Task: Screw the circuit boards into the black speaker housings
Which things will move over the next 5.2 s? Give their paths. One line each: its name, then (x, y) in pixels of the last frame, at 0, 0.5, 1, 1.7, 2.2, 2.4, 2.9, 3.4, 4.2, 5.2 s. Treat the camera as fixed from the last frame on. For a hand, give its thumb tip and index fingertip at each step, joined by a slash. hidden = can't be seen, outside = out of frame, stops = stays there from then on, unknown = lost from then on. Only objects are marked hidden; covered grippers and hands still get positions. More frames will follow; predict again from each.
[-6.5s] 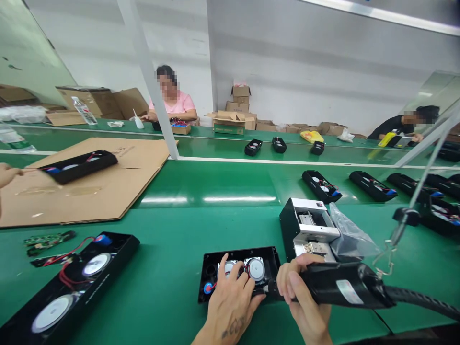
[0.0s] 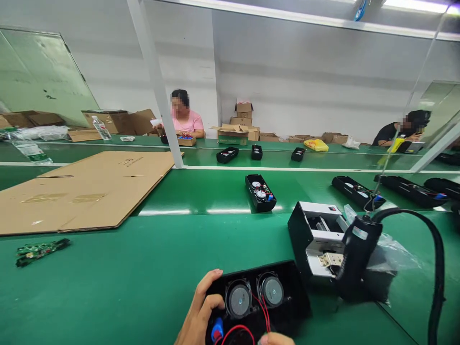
black speaker housing: (257, 303) (259, 305) (255, 306) (252, 292) (252, 291) (253, 292) (256, 291) (251, 282) stops
left hand: (234, 334)/(220, 313) (236, 335)/(221, 315) (227, 339)/(230, 307) (223, 333)/(240, 308) (227, 328)/(239, 305) (232, 314)/(240, 308) (226, 331)/(241, 314) (239, 305)/(232, 285) (240, 306)/(225, 288) (240, 306)/(223, 291)

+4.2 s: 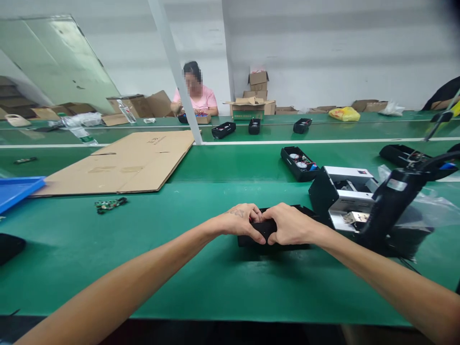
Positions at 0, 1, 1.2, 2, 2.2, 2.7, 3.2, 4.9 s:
black electric screwdriver: (389, 206) (389, 206) (389, 206) (389, 206) (389, 206) outside (420, 211) hidden
black speaker housing: (275, 230) (274, 228) (274, 228) (271, 235) (274, 239) (273, 237) (278, 249) (277, 249)
left hand: (265, 245)/(251, 232) (265, 245)/(250, 234) (266, 245)/(249, 234) (264, 257)/(261, 249) (259, 258)/(256, 257) (260, 254)/(257, 256) (258, 268)/(259, 269) (271, 272)/(273, 269)
right hand: (271, 244)/(265, 232) (276, 241)/(272, 235) (275, 243)/(269, 235) (289, 235)/(279, 217) (391, 208)/(410, 197) (428, 197)/(452, 193) (370, 205)/(374, 196) unknown

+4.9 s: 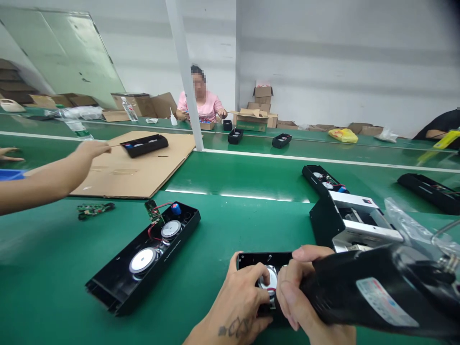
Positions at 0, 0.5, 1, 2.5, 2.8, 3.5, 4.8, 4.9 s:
black electric screwdriver: hidden hidden (384, 298) outside outside (376, 284) outside outside

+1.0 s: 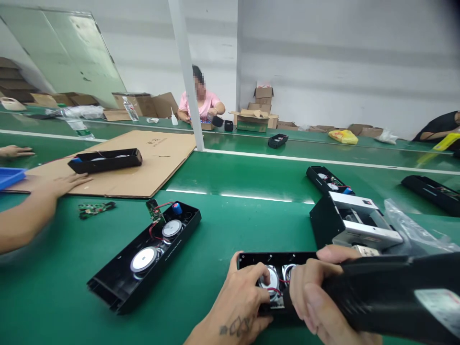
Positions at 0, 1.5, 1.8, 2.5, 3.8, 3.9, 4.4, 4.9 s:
black electric screwdriver: (388, 297) outside outside (380, 283) outside outside outside hidden
right hand: (319, 279)/(329, 261) (431, 219)/(445, 223) (401, 251)/(402, 246) (310, 272)/(310, 263) (377, 276)/(376, 270) (405, 270)/(408, 266) (397, 227)/(408, 229) unknown

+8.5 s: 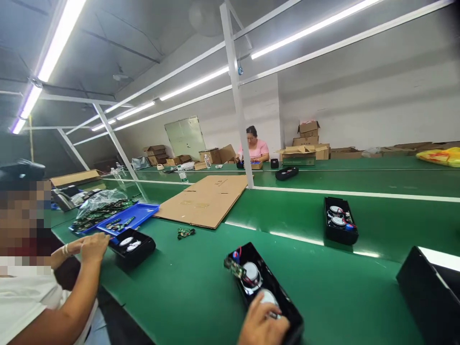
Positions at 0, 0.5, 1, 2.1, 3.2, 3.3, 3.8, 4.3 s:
black speaker housing: (264, 292) outside outside outside outside outside outside outside
small green circuit board: (234, 267) outside outside hidden hidden hidden hidden outside

